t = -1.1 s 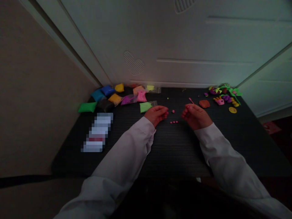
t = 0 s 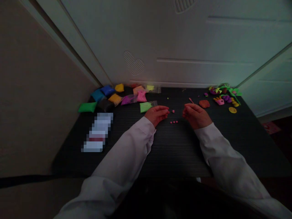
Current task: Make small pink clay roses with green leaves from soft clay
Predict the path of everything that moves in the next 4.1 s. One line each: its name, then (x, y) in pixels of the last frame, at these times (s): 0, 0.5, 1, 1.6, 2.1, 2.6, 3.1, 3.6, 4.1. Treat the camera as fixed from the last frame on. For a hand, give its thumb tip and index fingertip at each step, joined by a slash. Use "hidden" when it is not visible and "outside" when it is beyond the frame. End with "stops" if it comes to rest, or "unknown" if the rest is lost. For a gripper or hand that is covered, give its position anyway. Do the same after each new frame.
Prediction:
right hand: (188, 107)/(187, 106) (188, 109)/(189, 107) (191, 105)/(190, 111) (191, 104)/(188, 110) (189, 107)/(190, 109) (186, 109)/(185, 106) (188, 107)/(187, 108) (190, 105)/(191, 110) (190, 105)/(188, 108)

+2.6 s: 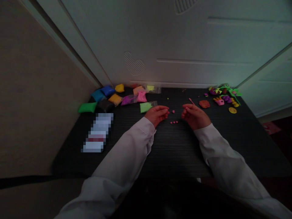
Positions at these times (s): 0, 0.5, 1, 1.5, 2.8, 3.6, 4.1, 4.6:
small pink clay ball: (185, 106) hidden hidden hidden (184, 107) (181, 115) (180, 121) (180, 122)
right hand: (186, 109)/(185, 106) (188, 107)/(187, 109) (190, 105)/(191, 110) (190, 105)/(188, 109) (187, 108)/(183, 107) (183, 117)/(180, 115) (181, 124)/(179, 120) (186, 122)/(181, 119)

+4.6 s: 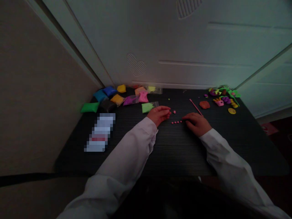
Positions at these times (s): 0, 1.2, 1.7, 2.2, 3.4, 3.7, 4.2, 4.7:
small pink clay ball: hidden (172, 110) (173, 116) (190, 111) (188, 111) (184, 113) (181, 117) (180, 117)
left hand: (169, 111)/(170, 109) (171, 112)/(171, 110) (174, 116)/(172, 117) (169, 106)/(171, 112) (162, 112)/(163, 109) (157, 108)/(157, 108) (169, 115)/(171, 112) (169, 116)/(171, 114)
right hand: (187, 122)/(182, 119) (183, 125)/(177, 120) (174, 120)/(173, 114) (190, 112)/(191, 110) (188, 113)/(188, 119) (185, 115)/(183, 115) (182, 117)/(181, 117) (181, 119)/(180, 117)

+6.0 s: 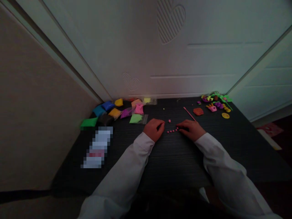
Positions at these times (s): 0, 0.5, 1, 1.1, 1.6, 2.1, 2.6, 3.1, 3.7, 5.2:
small pink clay ball: (177, 128) (178, 127) (181, 122) (181, 121) (180, 121) (180, 125) stops
right hand: (180, 130)/(176, 126) (179, 128)/(178, 128) (182, 123)/(180, 121) (183, 122)/(179, 120) (182, 123)/(178, 120) (180, 125)/(181, 124) (179, 125)/(182, 126) (180, 125)/(181, 126) (179, 125)/(181, 128) (179, 126)/(183, 130)

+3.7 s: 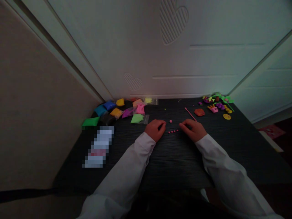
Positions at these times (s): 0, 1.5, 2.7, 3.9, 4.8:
right hand: (181, 126)/(182, 128) (180, 126)/(184, 131) (179, 128)/(178, 126) (177, 130)/(177, 129) (177, 130)/(176, 130)

